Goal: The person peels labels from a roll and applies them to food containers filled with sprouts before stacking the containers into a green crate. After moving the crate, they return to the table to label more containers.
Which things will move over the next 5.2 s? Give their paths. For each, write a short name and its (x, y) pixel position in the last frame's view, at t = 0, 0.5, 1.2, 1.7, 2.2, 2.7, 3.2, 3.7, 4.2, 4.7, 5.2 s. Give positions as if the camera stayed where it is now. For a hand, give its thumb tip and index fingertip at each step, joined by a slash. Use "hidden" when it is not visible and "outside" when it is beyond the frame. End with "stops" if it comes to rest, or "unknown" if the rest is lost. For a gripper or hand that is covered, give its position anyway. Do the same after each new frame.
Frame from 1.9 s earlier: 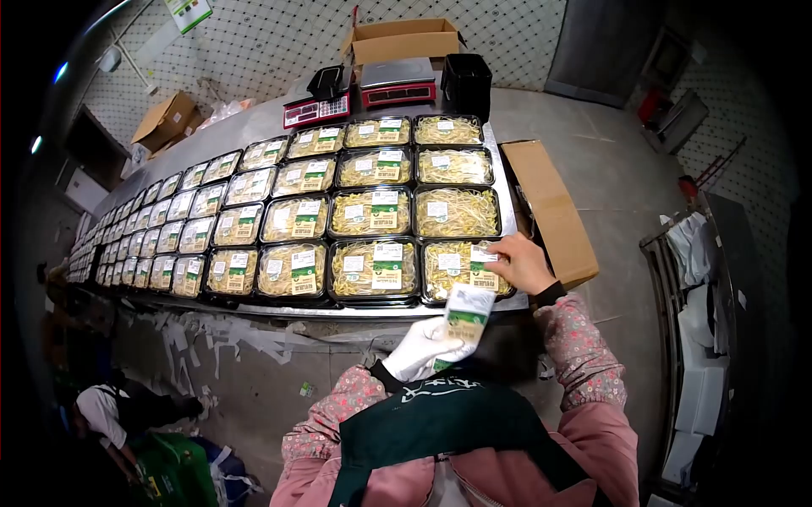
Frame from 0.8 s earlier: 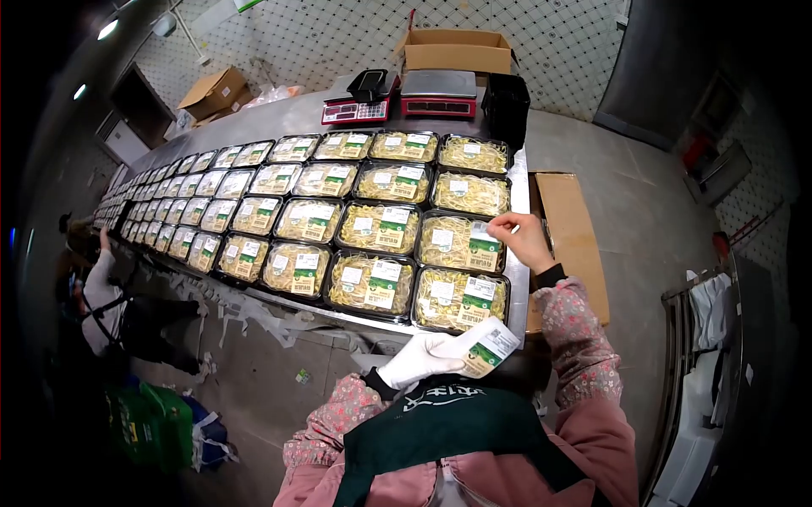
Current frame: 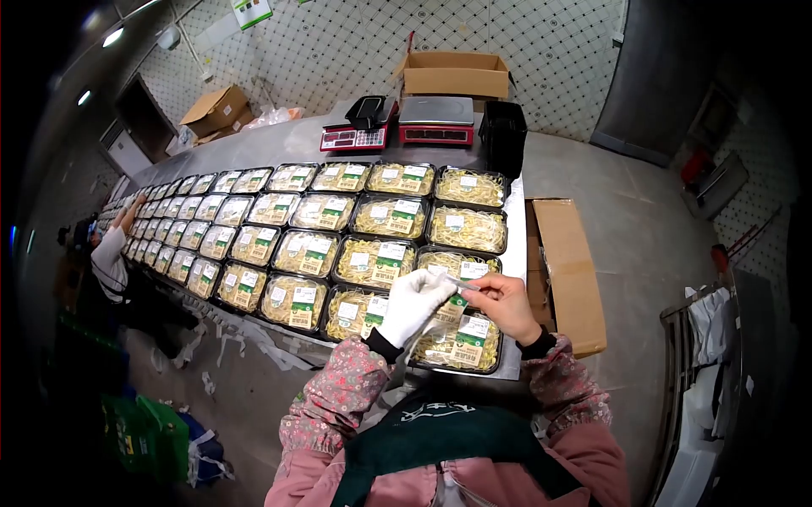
strip of labels on white backing: (444, 304) (476, 345) (437, 291) (431, 277) (258, 319) (192, 464) (269, 377) (222, 376) (246, 396) (215, 404) (191, 424)
green and white label: (449, 307) (482, 225) (480, 226) (478, 227) (478, 227) (478, 227) hidden hidden hidden hidden hidden
green and white label: hidden hidden (444, 246) (436, 275) (486, 173) (475, 190) hidden hidden hidden hidden hidden
left hand: (449, 286)/(448, 281) (470, 376)/(476, 362) (427, 308)/(447, 296) (435, 257)/(432, 266) (285, 330)/(287, 328) (199, 460)/(202, 448) (275, 377)/(284, 364) (218, 385)/(212, 376) (217, 425)/(237, 416) (161, 429)/(158, 419) (170, 424)/(170, 408)
right hand: (467, 295)/(464, 290) (491, 214)/(495, 214) (468, 230)/(456, 218) (453, 258)/(448, 252) (495, 159)/(497, 161) (481, 197)/(483, 186) (262, 365)/(248, 338) (245, 397)/(241, 381) (231, 381)/(234, 384) (270, 377)/(276, 378) (216, 400)/(210, 395)

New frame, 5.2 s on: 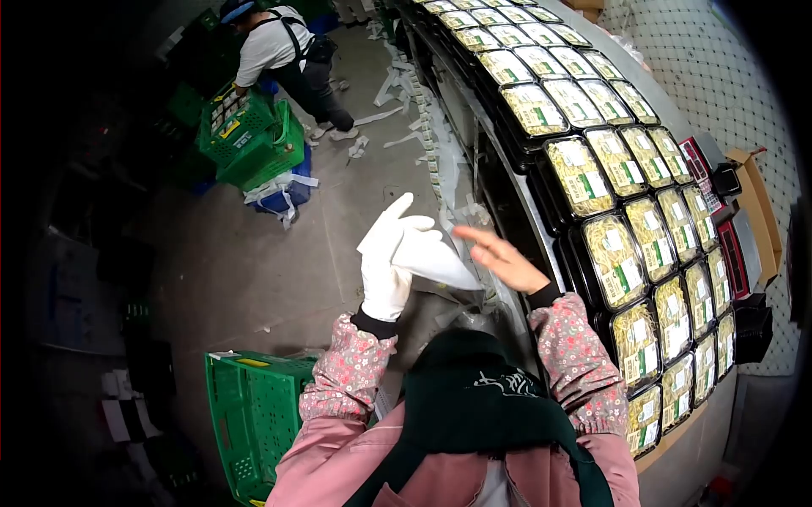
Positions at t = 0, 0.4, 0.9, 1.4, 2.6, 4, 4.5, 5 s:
strip of labels on white backing: (425, 257) (391, 299) (475, 265) (537, 293) (515, 263) (540, 313) (531, 281) (525, 272)
left hand: (394, 226)/(403, 199) (344, 276)/(350, 260) (406, 359)/(403, 363) (503, 295)/(512, 265) (511, 274)/(488, 211) (548, 302)/(554, 295) (553, 253)/(546, 261) (533, 240)/(516, 227)
right hand: (472, 254)/(460, 232) (447, 326)/(441, 317) (504, 247)/(501, 233) (496, 339)/(480, 332) (508, 275)/(502, 277) (554, 306)/(542, 299) (550, 345)/(547, 339) (652, 470)/(648, 463)

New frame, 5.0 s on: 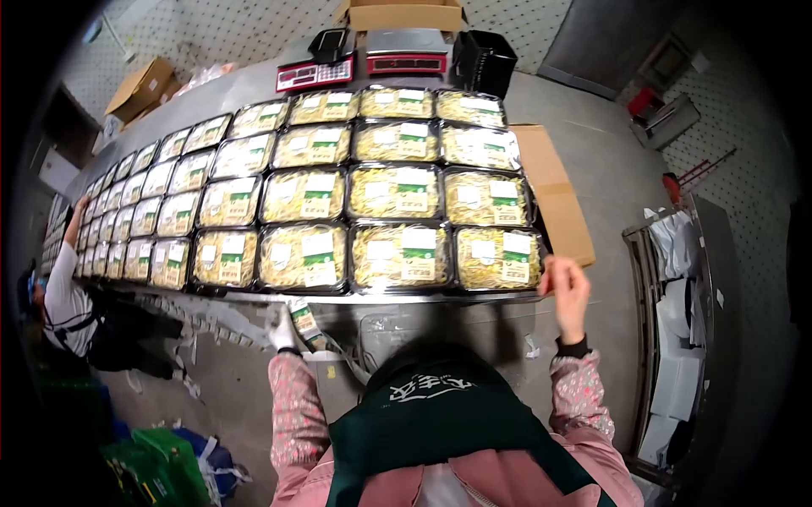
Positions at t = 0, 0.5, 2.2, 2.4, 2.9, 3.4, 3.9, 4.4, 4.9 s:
black tray of sprouts: (496, 260) (495, 264) hidden outside outside outside stops
black tray of sprouts: (486, 199) (501, 201) hidden outside outside stops
black tray of sprouts: (480, 148) (480, 148) hidden (397, 463) outside outside hidden hidden hidden
black tray of sprouts: (471, 109) (471, 109) hidden (303, 502) outside outside hidden hidden hidden
black tray of sprouts: (396, 142) (396, 142) (396, 142) (396, 142) (396, 142) (396, 142) (396, 142) (396, 142) (470, 149)
black tray of sprouts: (397, 103) (397, 103) (397, 103) (397, 103) (397, 103) (397, 103) (397, 103) (397, 103) (454, 105)
left hand: (283, 307)/(270, 315) (403, 161)/(386, 148) unknown
right hand: (556, 264)/(545, 265) (533, 204)/(541, 217) unknown

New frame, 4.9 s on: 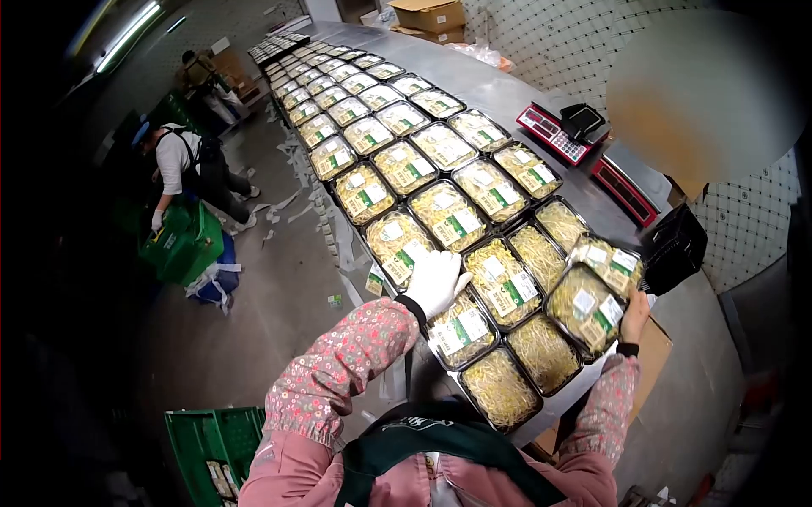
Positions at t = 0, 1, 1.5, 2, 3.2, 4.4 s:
black tray of sprouts: (459, 330) (277, 465) (226, 491) outside hidden hidden
black tray of sprouts: (501, 279) (240, 456) (180, 481) outside hidden hidden
black tray of sprouts: (586, 308) (324, 398) (222, 408) (222, 434) stops
black tray of sprouts: (610, 264) (279, 380) (184, 392) (208, 433) stops
black tray of sprouts: (400, 246) hidden hidden hidden hidden (359, 273)
black tray of sprouts: (447, 215) hidden hidden hidden hidden (345, 211)
black tray of sprouts: (490, 189) hidden hidden hidden hidden (426, 192)
black tray of sprouts: (527, 170) hidden hidden hidden hidden (437, 105)

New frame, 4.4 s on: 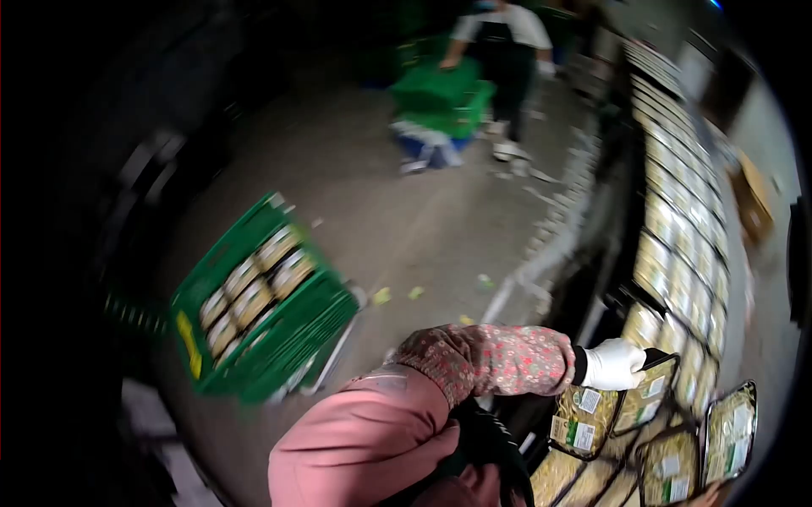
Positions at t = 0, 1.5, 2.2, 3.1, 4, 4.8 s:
black tray of sprouts: hidden hidden (618, 355) (333, 301) (215, 387) (272, 308)
black tray of sprouts: hidden hidden (667, 355) (319, 228) (199, 341) (251, 267)
black tray of sprouts: hidden hidden (682, 371) (506, 273) (290, 273) hidden
black tray of sprouts: hidden hidden (708, 385) (496, 174) (264, 238) (264, 238)
left hand: (639, 375)/(625, 371) (244, 283)/(251, 283) (667, 336)/(656, 319) (279, 262)/(285, 259) (184, 361)/(189, 360) (233, 294)/(241, 292)
right hand: (713, 482)/(722, 476) (416, 234)/(426, 221) (699, 407)/(686, 419) (556, 207)/(553, 199) (307, 276)/(307, 263) (270, 227)/(275, 220)

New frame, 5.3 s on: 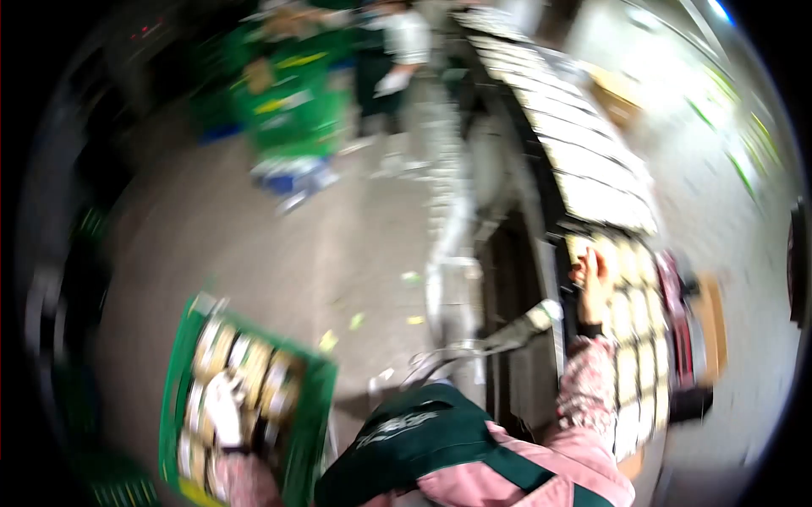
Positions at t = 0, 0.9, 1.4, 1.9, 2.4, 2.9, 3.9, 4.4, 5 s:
black tray of sprouts: hidden (566, 215) (572, 225) (459, 351) (241, 500) outside hidden hidden hidden
black tray of sprouts: hidden (598, 206) (605, 208) (463, 338) (191, 480) outside hidden hidden hidden
black tray of sprouts: hidden (619, 226) (632, 261) (520, 331) (244, 419) (232, 426) (232, 426) hidden hidden
black tray of sprouts: hidden (645, 211) (651, 235) (521, 309) (190, 404) (174, 426) hidden hidden hidden
left hand: (223, 380)/(226, 373) (595, 184)/(586, 177) (590, 183)/(585, 182) unknown
right hand: (590, 254)/(586, 249) (645, 239)/(639, 246) (658, 264)/(656, 273) unknown

